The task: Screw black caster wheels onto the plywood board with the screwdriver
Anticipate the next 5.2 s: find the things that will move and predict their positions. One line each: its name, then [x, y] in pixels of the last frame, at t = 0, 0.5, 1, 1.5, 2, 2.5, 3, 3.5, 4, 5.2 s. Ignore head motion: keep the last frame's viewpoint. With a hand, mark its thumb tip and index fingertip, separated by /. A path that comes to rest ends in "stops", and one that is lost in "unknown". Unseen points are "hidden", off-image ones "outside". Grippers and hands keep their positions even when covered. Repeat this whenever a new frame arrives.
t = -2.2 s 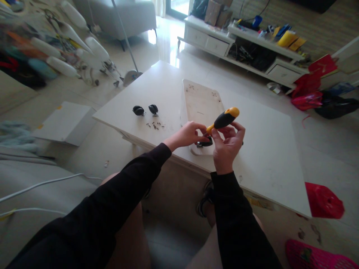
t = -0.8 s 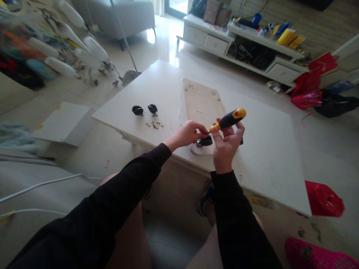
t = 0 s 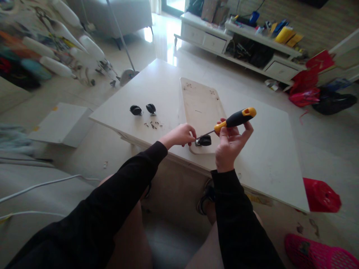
yellow and black screwdriver: [229, 123] [228, 123] [221, 123] [223, 123] stops
right hand: [222, 128]/[240, 120] [220, 128]/[240, 120] [215, 128]/[231, 119] [213, 127]/[230, 119] [214, 125]/[229, 117] [219, 126]/[231, 117] [217, 125]/[230, 119] [220, 126]/[232, 119] [221, 126]/[234, 117] [218, 125]/[237, 117]

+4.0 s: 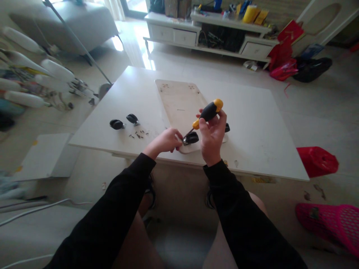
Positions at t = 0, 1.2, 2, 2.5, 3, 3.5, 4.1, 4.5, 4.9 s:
yellow and black screwdriver: [205, 117] [203, 116] [200, 116] [206, 119] [205, 116] [221, 112] [227, 111] stops
right hand: [199, 121]/[211, 109] [196, 121]/[214, 107] [193, 120]/[211, 111] [195, 121]/[210, 108] [204, 121]/[216, 104] [219, 117]/[236, 105] [224, 117]/[242, 107] stops

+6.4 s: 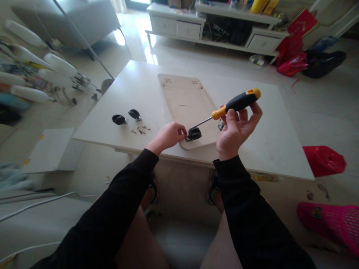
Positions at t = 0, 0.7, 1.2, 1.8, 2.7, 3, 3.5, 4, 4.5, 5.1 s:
yellow and black screwdriver: [232, 107] [232, 107] [232, 107] [227, 112] [234, 111] [229, 112] [212, 116] [211, 115] [210, 114] [209, 112]
small metal screw: hidden [186, 136] [178, 125] [138, 128] hidden hidden hidden hidden hidden hidden
left hand: [184, 136]/[186, 137] [185, 136]/[185, 137] [176, 124]/[174, 126] [139, 130]/[139, 129] [162, 126]/[163, 124] [179, 129]/[184, 129] [184, 132]/[194, 128] [183, 131]/[190, 130] [193, 131]/[198, 128] [199, 129]/[200, 130]
right hand: [229, 111]/[248, 102] [228, 112]/[248, 102] [229, 113]/[249, 102] [223, 117]/[241, 104] [228, 117]/[251, 104] [224, 119]/[246, 105] [206, 123]/[226, 108] [205, 122]/[224, 108] [206, 120]/[222, 104] [201, 117]/[216, 106]

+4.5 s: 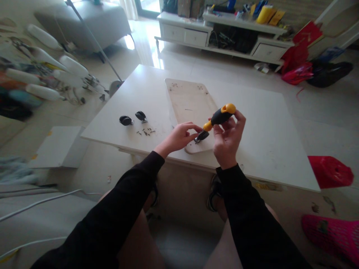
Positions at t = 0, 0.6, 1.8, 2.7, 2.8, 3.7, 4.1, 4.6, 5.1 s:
yellow and black screwdriver: [217, 120] [216, 118] [217, 114] [219, 118] [217, 115] [214, 112] [215, 113] [219, 118] [226, 114]
left hand: [198, 135]/[203, 133] [204, 133]/[205, 134] [206, 134]/[202, 134] [204, 135]/[203, 135] [203, 134]/[202, 135] [204, 132]/[200, 133] [205, 133]/[201, 133] [206, 135]/[203, 136] [196, 135]/[195, 129]
right hand: [212, 125]/[229, 111] [207, 122]/[223, 112] [209, 119]/[220, 106] [207, 120]/[218, 111] [207, 121]/[219, 108] [208, 120]/[220, 109] [209, 120]/[220, 111] [207, 119]/[219, 110] [217, 116]/[233, 106]

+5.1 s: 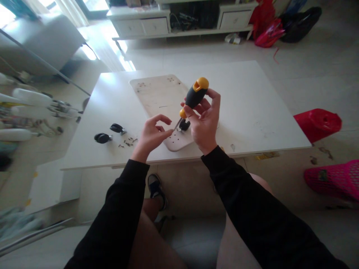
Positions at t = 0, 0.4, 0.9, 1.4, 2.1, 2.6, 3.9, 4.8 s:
yellow and black screwdriver: [192, 100] [201, 98] [228, 97] [198, 127] [200, 130] [197, 134] [195, 139] [224, 117]
black caster wheel: [185, 125] [185, 125] [185, 125] [185, 125] [193, 120] [192, 120] [187, 124] [182, 125]
left hand: [174, 131]/[172, 125] [172, 135]/[174, 129] [176, 132]/[178, 130] [178, 130]/[180, 129] [181, 129]/[185, 128] [183, 127]/[188, 128] [186, 131]/[183, 131] [177, 133]/[174, 131]
right hand: [183, 106]/[197, 89] [192, 102]/[208, 86] [221, 101]/[231, 87] [194, 132]/[195, 127] [196, 133]/[194, 127] [194, 138]/[189, 130] [193, 143]/[187, 136] [217, 112]/[221, 112]

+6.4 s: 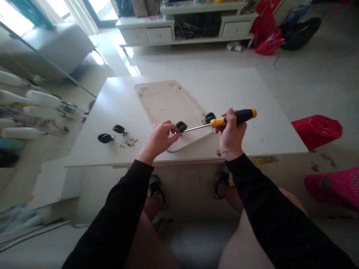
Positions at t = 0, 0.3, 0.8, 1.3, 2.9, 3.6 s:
yellow and black screwdriver: [227, 120] [225, 120] [224, 118] [240, 120] [234, 127] [217, 136]
small metal screw: [181, 133] [139, 130] [125, 134] hidden hidden hidden
left hand: [178, 133]/[177, 135] [139, 130]/[138, 132] [124, 134]/[124, 135] [181, 131]/[178, 118] [156, 145]/[147, 140] [179, 148]/[167, 138]
right hand: [229, 106]/[224, 118] [226, 105]/[222, 117] [224, 103]/[222, 115] [238, 105]/[234, 117] [224, 121]/[228, 121] [212, 125]/[213, 128]

